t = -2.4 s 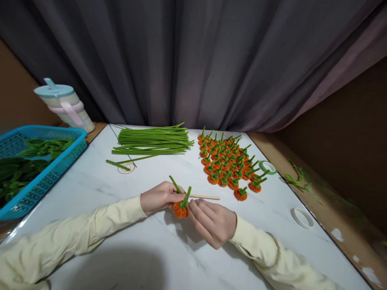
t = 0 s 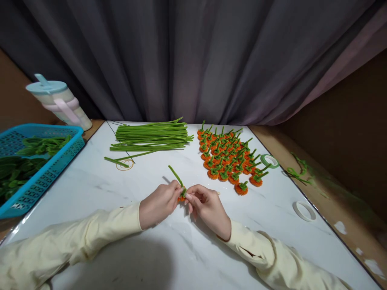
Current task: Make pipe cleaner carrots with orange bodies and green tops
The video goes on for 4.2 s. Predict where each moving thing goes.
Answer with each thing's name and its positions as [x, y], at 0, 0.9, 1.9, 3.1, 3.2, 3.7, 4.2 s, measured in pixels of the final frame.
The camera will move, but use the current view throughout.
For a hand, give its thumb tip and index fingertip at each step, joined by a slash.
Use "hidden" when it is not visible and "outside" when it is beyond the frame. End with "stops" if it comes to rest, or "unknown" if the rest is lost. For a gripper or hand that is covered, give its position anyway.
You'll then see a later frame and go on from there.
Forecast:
orange pipe cleaner carrot with green top: [182, 197] [179, 194] [174, 202] [176, 191] [176, 186] [176, 189] [175, 189]
thin wooden stick: hidden hidden [198, 191] [194, 204] [195, 211] [209, 200] [206, 172]
left hand: [185, 191]/[179, 197] [179, 187]/[177, 196] [176, 195]/[173, 202] [178, 185]/[173, 190] [176, 181]/[173, 186] [178, 185]/[174, 188] [179, 184]/[174, 188]
right hand: [185, 192]/[186, 199] [190, 191]/[186, 186] [187, 199]/[183, 201] [197, 192]/[194, 192] [195, 196]/[189, 194] [206, 202]/[194, 202] [190, 182]/[187, 182]

